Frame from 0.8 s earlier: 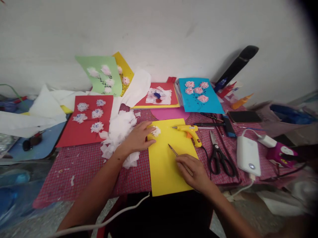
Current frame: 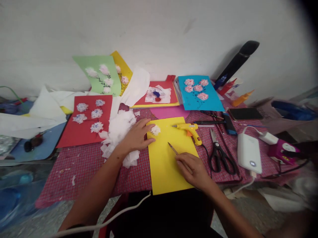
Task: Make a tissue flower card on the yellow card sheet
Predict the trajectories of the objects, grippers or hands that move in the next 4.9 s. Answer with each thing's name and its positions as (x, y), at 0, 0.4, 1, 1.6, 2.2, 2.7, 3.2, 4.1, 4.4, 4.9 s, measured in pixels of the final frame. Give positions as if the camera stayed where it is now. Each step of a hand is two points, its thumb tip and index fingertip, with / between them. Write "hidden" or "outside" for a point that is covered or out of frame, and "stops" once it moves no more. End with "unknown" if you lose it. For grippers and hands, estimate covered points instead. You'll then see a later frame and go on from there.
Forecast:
yellow hot glue gun: (190, 131) (190, 131) (190, 131) (190, 131) (190, 131) (190, 128) (181, 128) (168, 131) stops
left hand: (154, 140)/(156, 126) (142, 132)/(149, 130) (147, 135)/(154, 129) (151, 138)/(155, 130) (143, 130)/(146, 131) unknown
right hand: (179, 162)/(175, 160) (179, 162)/(174, 161) (179, 163)/(174, 161) (178, 163)/(175, 161) (175, 164)/(172, 155) (194, 135)/(195, 135) (180, 135)/(185, 141) (169, 137)/(168, 135) stops

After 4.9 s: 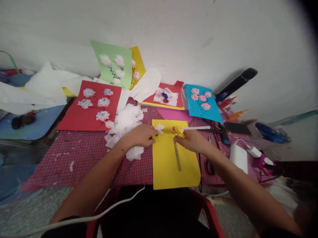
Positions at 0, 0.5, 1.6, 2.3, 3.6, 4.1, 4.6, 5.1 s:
yellow hot glue gun: (176, 131) (175, 130) (174, 130) (177, 130) (192, 129) (197, 134) (194, 136) (196, 135)
left hand: (153, 140)/(155, 138) (153, 139)/(153, 139) (153, 139)/(154, 139) (153, 140)/(155, 138) (153, 140)/(155, 139) (154, 140)/(157, 138) (137, 114)/(139, 113) (137, 127)/(133, 124)
right hand: (176, 137)/(174, 136) (174, 136)/(173, 135) (173, 136)/(174, 136) (176, 135)/(176, 135) (187, 136)/(189, 137) (193, 134)/(193, 139) (193, 137)/(198, 143) (178, 150)/(181, 154)

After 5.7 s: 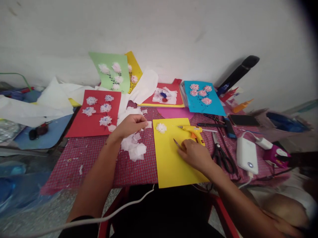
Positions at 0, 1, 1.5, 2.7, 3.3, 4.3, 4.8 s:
wooden craft stick: (181, 148) (167, 142) (170, 143) (173, 138) (170, 127) (167, 127) (167, 127)
small white tissue piece: (148, 124) (160, 132) (163, 136) (161, 136) (159, 129) (161, 130) hidden
left hand: (147, 124)/(146, 126) (159, 133)/(162, 133) (163, 136)/(164, 137) (163, 138)/(162, 139) (155, 130)/(161, 127) (156, 133)/(161, 131) (157, 134)/(161, 132)
right hand: (181, 148)/(184, 150) (169, 145)/(170, 147) (171, 144)/(173, 148) (181, 140)/(177, 139) (174, 125)/(174, 125) (167, 128)/(167, 127) (168, 127)/(167, 126)

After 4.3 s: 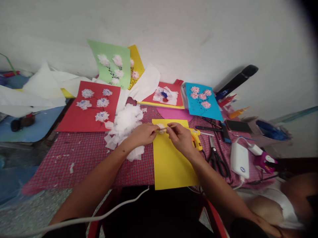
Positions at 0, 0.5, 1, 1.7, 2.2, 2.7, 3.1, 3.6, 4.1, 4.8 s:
wooden craft stick: (168, 128) (168, 128) (169, 128) (181, 149) (179, 155) (179, 157) (180, 157) (180, 159) (181, 157) (180, 154)
left hand: (155, 133)/(160, 132) (156, 134)/(159, 132) (156, 134)/(160, 132) (149, 126)/(153, 125) (152, 129)/(157, 130) (159, 133)/(161, 123) (161, 136)/(163, 123) (163, 138)/(164, 124) (164, 131)/(164, 117) (152, 131)/(156, 133)
right hand: (167, 128)/(167, 127) (169, 128)/(167, 126) (171, 128)/(168, 126) (195, 145)/(192, 147) (191, 153)/(188, 154) (194, 152)/(190, 155) (194, 153)/(189, 155) (194, 156)/(188, 159) (194, 154)/(189, 156) (195, 151)/(191, 152)

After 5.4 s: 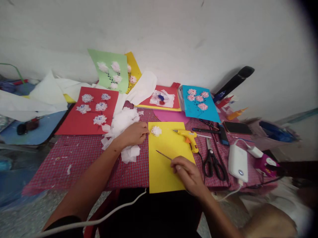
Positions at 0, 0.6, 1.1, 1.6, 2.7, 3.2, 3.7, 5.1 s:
wooden craft stick: (167, 157) (148, 166) stops
yellow hot glue gun: (189, 137) (189, 137) (188, 135) (198, 129) (184, 128) (182, 127) (181, 127) (200, 147)
left hand: (145, 134)/(149, 136) (145, 134)/(149, 136) (146, 133)/(149, 135) (154, 135)/(157, 125) (156, 140)/(162, 130) (156, 139)/(160, 130) (155, 139)/(160, 129) (155, 125)/(154, 125)
right hand: (177, 166)/(171, 164) (171, 167)/(167, 158) (191, 143)/(192, 144) (196, 138)/(197, 135) (181, 134)/(184, 138) (178, 133)/(180, 137) (176, 135)/(180, 139) (196, 150)/(192, 155)

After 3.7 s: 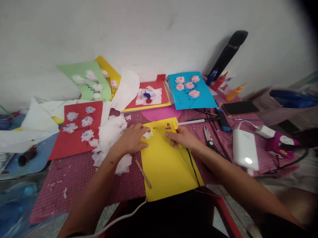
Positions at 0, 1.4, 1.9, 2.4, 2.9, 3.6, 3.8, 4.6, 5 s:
yellow hot glue gun: (169, 126) (193, 147) (195, 148) (206, 137) (197, 131) (185, 126) (184, 131) (185, 134) (185, 134)
left hand: (146, 144)/(149, 131) (141, 129)/(141, 129) (145, 125)/(143, 125) (130, 137)/(131, 132) (126, 141)/(129, 138) (142, 160)/(145, 159) (142, 160)/(145, 160) (150, 162)/(153, 155) (151, 163)/(154, 153)
right hand: (165, 135)/(170, 139) (188, 150)/(186, 155) (190, 150)/(186, 154) (198, 141)/(198, 139) (191, 139)/(194, 137) (184, 135)/(185, 134) (184, 137)/(192, 138) (169, 163)/(171, 165) (169, 162)/(171, 165)

